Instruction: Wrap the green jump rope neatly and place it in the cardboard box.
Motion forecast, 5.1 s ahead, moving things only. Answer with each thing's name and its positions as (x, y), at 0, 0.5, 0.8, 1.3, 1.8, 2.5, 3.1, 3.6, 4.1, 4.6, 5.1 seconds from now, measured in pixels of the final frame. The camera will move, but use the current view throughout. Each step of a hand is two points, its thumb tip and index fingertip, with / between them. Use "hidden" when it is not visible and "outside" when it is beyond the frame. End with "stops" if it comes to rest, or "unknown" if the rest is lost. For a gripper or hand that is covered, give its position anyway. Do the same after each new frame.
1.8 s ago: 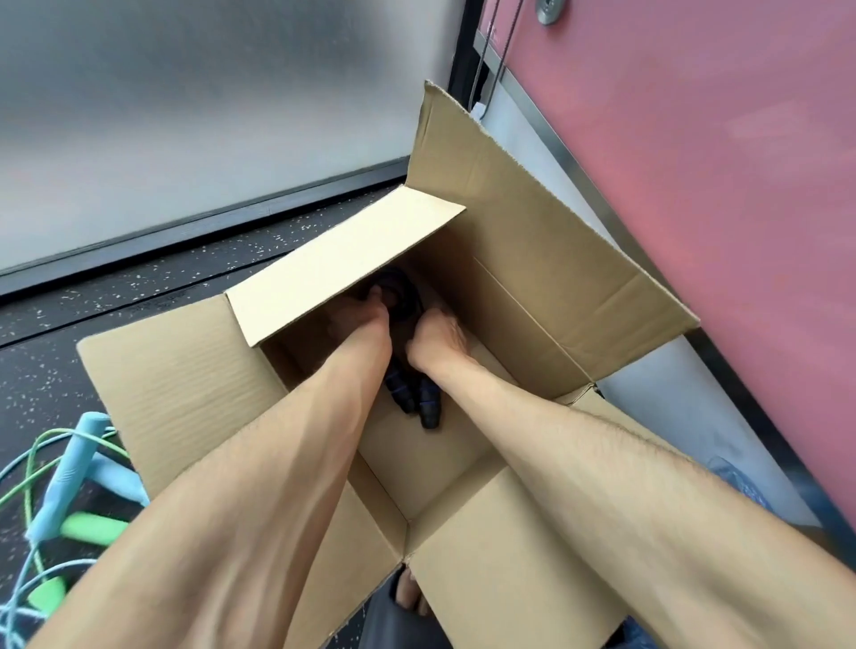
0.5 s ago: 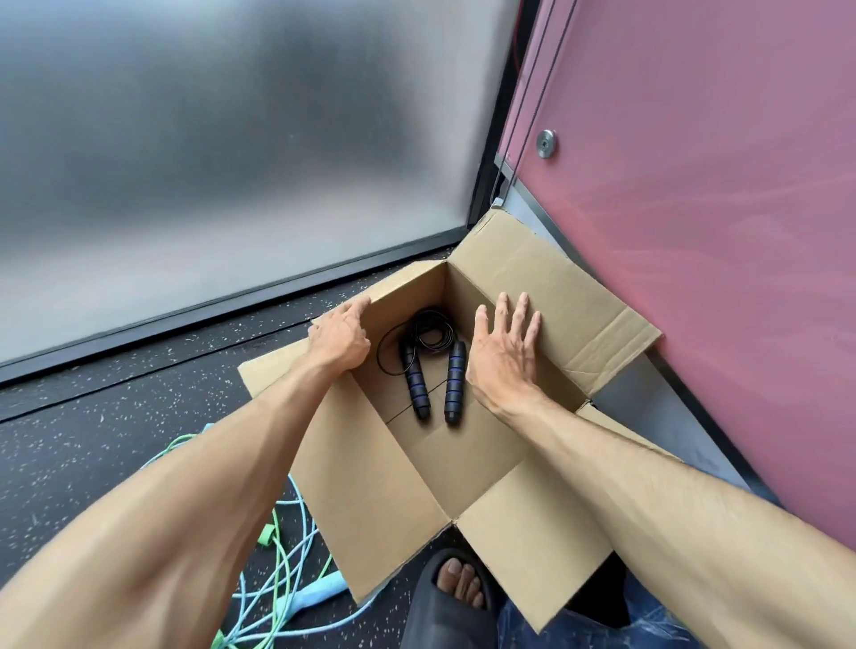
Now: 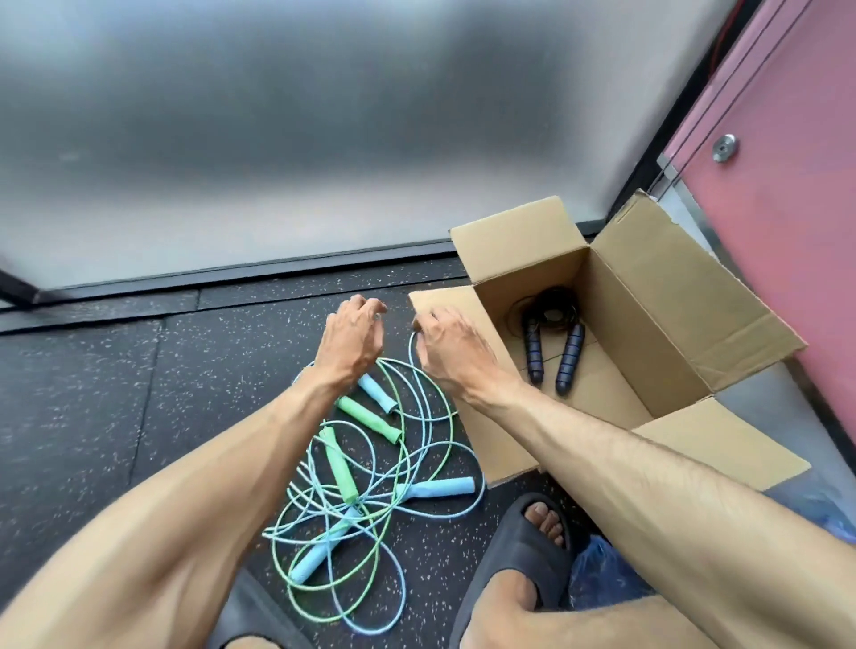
green jump rope: (354, 475) (354, 475) (370, 447) (334, 422) (226, 310) (230, 338) (200, 272) (148, 285) (208, 310) (199, 265) (117, 274)
left hand: (375, 319)/(381, 312) (360, 439)/(377, 420) (373, 443)/(389, 428) (315, 358)/(304, 352) (126, 280)/(134, 311) (106, 232)/(104, 301) outside outside/(43, 202) (136, 248)/(179, 322) outside outside
right hand: (424, 333)/(419, 331) (401, 452)/(403, 446) (393, 453)/(397, 456) (323, 365)/(330, 381) (177, 252)/(187, 274) (216, 231)/(217, 246) (243, 349)/(256, 341) (138, 315)/(142, 332) (161, 205)/(193, 236) (215, 270)/(222, 282) (211, 372)/(227, 357)

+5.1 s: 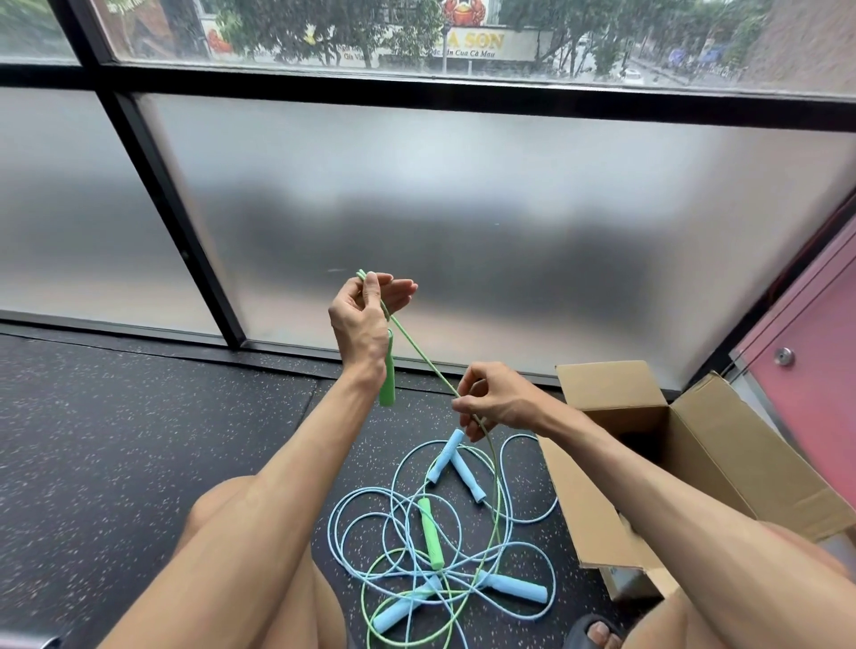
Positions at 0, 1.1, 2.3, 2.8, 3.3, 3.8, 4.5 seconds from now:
green jump rope: (395, 341) (451, 361) (399, 331) (431, 370) (441, 343) (397, 317) (385, 320)
left hand: (370, 274)/(391, 283) (455, 317)/(443, 350) (401, 294)/(411, 308) (450, 331)/(442, 367) (437, 295)/(442, 326) (358, 267)/(385, 274) (367, 274)/(391, 278)
right hand: (455, 402)/(463, 397) (481, 316)/(490, 327) (441, 386)/(447, 397) (473, 331)/(468, 348) (460, 362)/(456, 380) (454, 381)/(461, 384) (424, 381)/(429, 386)

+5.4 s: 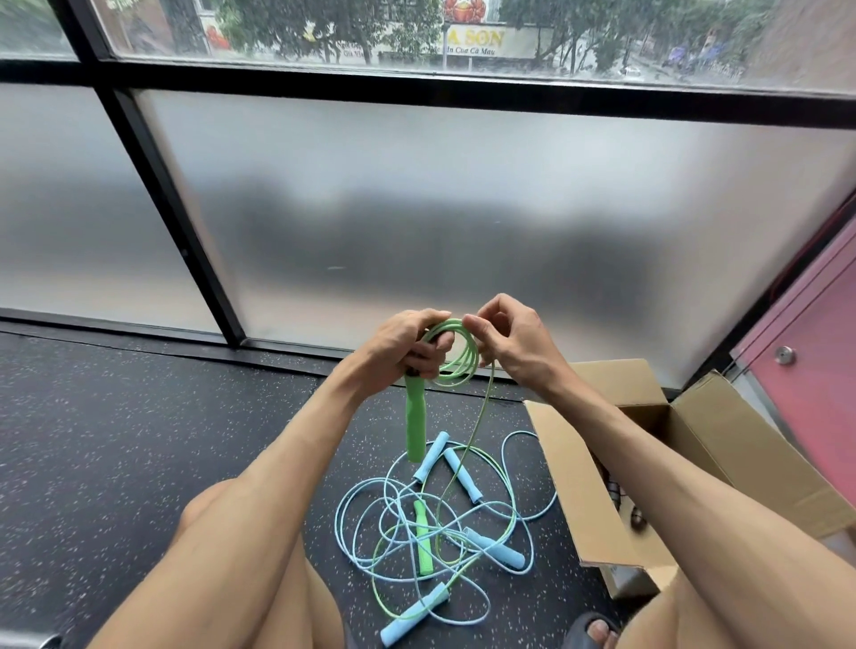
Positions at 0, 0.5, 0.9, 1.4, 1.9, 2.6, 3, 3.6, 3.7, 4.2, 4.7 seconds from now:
green jump rope: (445, 361) (424, 318) (390, 316) (419, 355) (444, 368) (419, 320) (411, 307) (441, 364) (446, 378) (438, 343) (401, 320)
light blue jump rope: (441, 519) (441, 519) (441, 519) (441, 519) (441, 519) (441, 519) (441, 519) (441, 519) (441, 519) (441, 519) (445, 460)
left hand: (449, 313)/(442, 345) (397, 269)/(429, 283) (371, 266)/(396, 269) (433, 314)/(439, 338) (459, 322)/(439, 353) (387, 267)/(407, 292) (391, 271)/(405, 290) (473, 361)/(460, 377) (482, 383)/(468, 390) (460, 329)/(449, 340) (419, 294)/(415, 307)
right hand: (466, 319)/(477, 328) (446, 423)/(442, 412) (446, 383)/(450, 388) (444, 343)/(445, 364) (461, 320)/(472, 336) (448, 389)/(453, 396) (474, 307)/(484, 316) (508, 283)/(521, 288) (508, 283)/(524, 287) (498, 311)/(492, 325) (468, 423)/(468, 419)

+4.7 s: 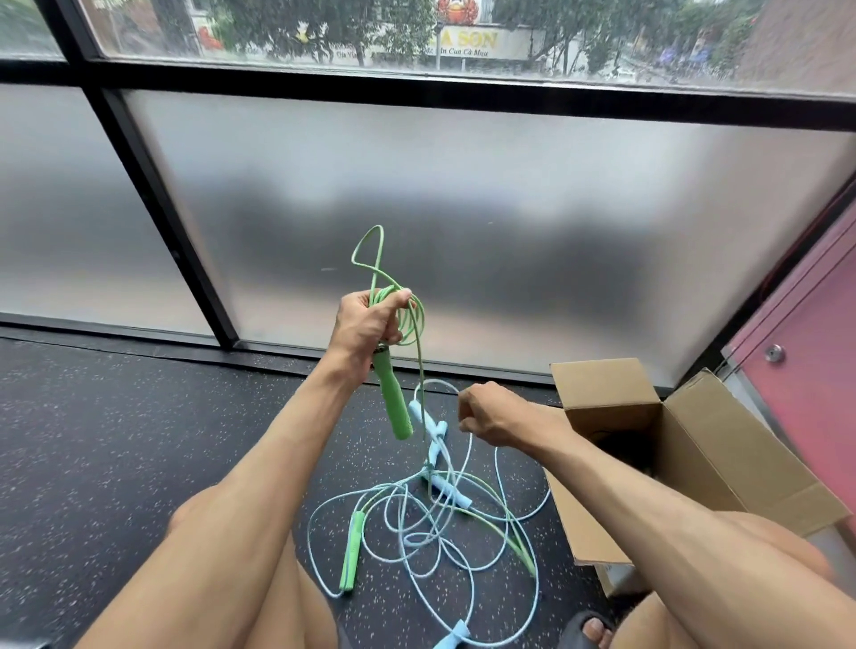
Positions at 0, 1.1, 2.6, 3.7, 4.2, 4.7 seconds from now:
green jump rope: (395, 321) (407, 340) (420, 392) (389, 355) (440, 362) (404, 314)
light blue jump rope: (439, 462) (419, 528) stops
left hand: (412, 295)/(408, 308) (416, 306)/(403, 327) (444, 352)/(420, 374) (388, 300)/(376, 333) (438, 313)/(435, 346) (379, 275)/(405, 280)
right hand: (463, 423)/(463, 419) (548, 318)/(545, 322) (491, 337)/(492, 336) (454, 343)/(456, 340) (483, 334)/(487, 342) (439, 389)/(448, 381)

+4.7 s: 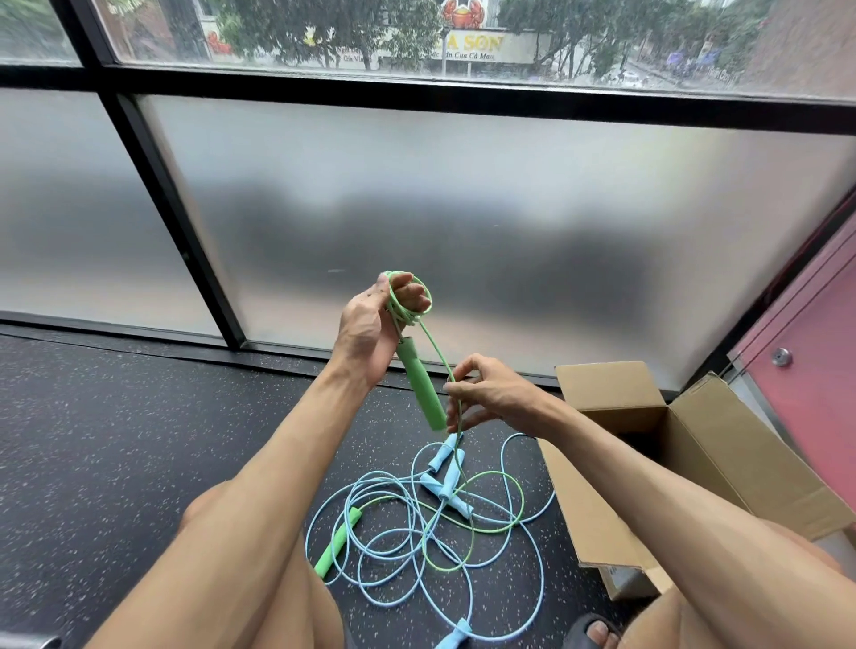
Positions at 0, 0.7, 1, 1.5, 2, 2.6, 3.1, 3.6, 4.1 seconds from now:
green jump rope: (411, 314) (392, 326) (414, 366) (442, 351) (395, 313) (399, 337) (435, 373) (434, 326) (367, 307)
left hand: (386, 276)/(412, 282) (404, 298)/(400, 318) (440, 329)/(438, 365) (440, 299)/(443, 334) (368, 272)/(395, 278) (408, 316)/(409, 341) (450, 326)/(442, 371) (408, 282)/(430, 295) (373, 279)/(379, 297)
right hand: (445, 389)/(454, 381) (451, 357)/(449, 371) (466, 337)/(463, 351) (468, 329)/(476, 343) (447, 398)/(456, 398) (457, 353)/(458, 369) (478, 325)/(477, 344) (466, 358)/(474, 366) (445, 400)/(452, 398)

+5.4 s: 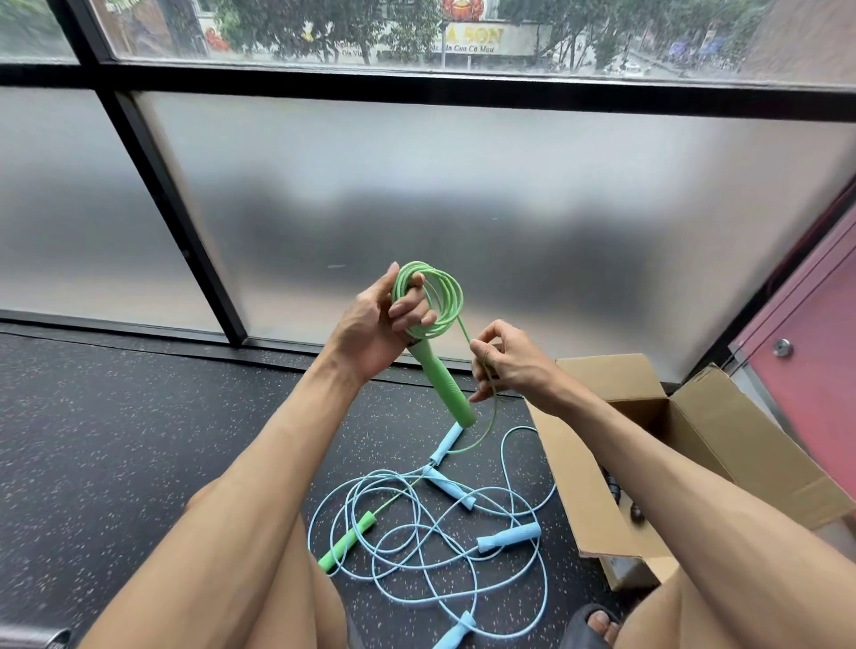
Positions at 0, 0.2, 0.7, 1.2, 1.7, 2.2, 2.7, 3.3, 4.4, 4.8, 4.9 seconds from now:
green jump rope: (429, 310) (415, 306) (377, 299) (423, 360) (440, 349) (420, 306) (357, 300) (409, 340) (406, 306) (385, 295) (394, 305)
left hand: (402, 265)/(426, 283) (384, 267)/(410, 272) (395, 285)/(393, 296) (448, 315)/(452, 363) (446, 299)/(446, 338) (395, 268)/(427, 283) (348, 257)/(368, 270) (417, 323)/(410, 347) (380, 262)/(412, 274) (398, 276)/(401, 296) (414, 291)/(410, 313)
right hand: (470, 344)/(477, 349) (454, 366)/(460, 368) (443, 387)/(451, 386) (464, 326)/(463, 341) (467, 315)/(468, 344) (452, 393)/(457, 397) (441, 412)/(451, 416) (452, 364)/(456, 376) (453, 379)/(459, 377) (444, 396)/(454, 400) (446, 386)/(454, 393)

